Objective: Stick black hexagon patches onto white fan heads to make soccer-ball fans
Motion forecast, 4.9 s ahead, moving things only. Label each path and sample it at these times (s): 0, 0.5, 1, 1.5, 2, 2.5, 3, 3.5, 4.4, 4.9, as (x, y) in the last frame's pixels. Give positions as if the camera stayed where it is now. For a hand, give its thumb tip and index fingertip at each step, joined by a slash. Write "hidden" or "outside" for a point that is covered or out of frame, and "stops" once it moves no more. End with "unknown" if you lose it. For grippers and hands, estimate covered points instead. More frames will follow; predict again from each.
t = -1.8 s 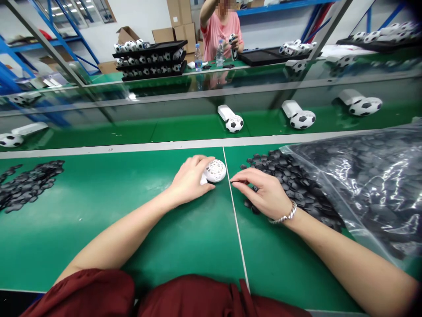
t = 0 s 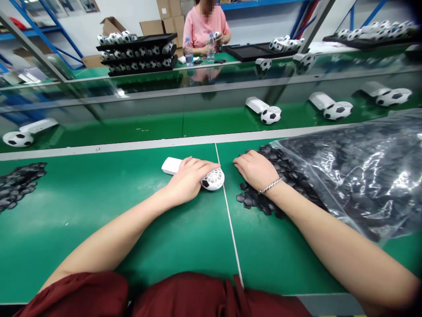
black hexagon patch: hidden (226, 176) (219, 188) (219, 188) (218, 187) (210, 191) (206, 189) (207, 190) (206, 190) (203, 189)
black hexagon patch: hidden hidden hidden hidden hidden hidden hidden (226, 181) (219, 189) (216, 190)
left hand: (196, 178)/(219, 167) (213, 194)/(216, 164) (222, 197)/(217, 166) (221, 194)/(218, 170) (221, 191)/(218, 171) (214, 198)/(222, 172) (213, 196)/(225, 176) (215, 197)/(224, 173) (218, 193)/(224, 176) (215, 195)/(225, 179)
right hand: (237, 164)/(235, 164) (230, 176)/(226, 176) (226, 189)/(220, 193) (219, 189)/(219, 170) (217, 188)/(217, 171) (245, 168)/(245, 169) (245, 170)/(238, 167) (231, 181)/(224, 182) (220, 188)/(224, 188) (228, 185)/(234, 183)

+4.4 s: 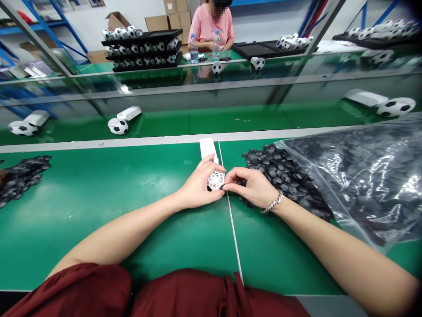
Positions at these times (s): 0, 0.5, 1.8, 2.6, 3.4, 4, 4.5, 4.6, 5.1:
black hexagon patch: (222, 187) (219, 188) (203, 184) stops
black hexagon patch: hidden hidden hidden (227, 177) (224, 178) (222, 183) (218, 184) stops
left hand: (221, 191)/(227, 174) (217, 193)/(228, 177) (211, 191)/(221, 170) (215, 189)/(223, 172) (215, 190)/(222, 169) (215, 190)/(222, 170) (219, 189)/(222, 170) stops
right hand: (223, 186)/(227, 186) (231, 184)/(237, 182) (247, 186)/(245, 190) (231, 181)/(224, 176) (230, 181)/(222, 179) (225, 184)/(220, 183) (221, 184)/(220, 185) stops

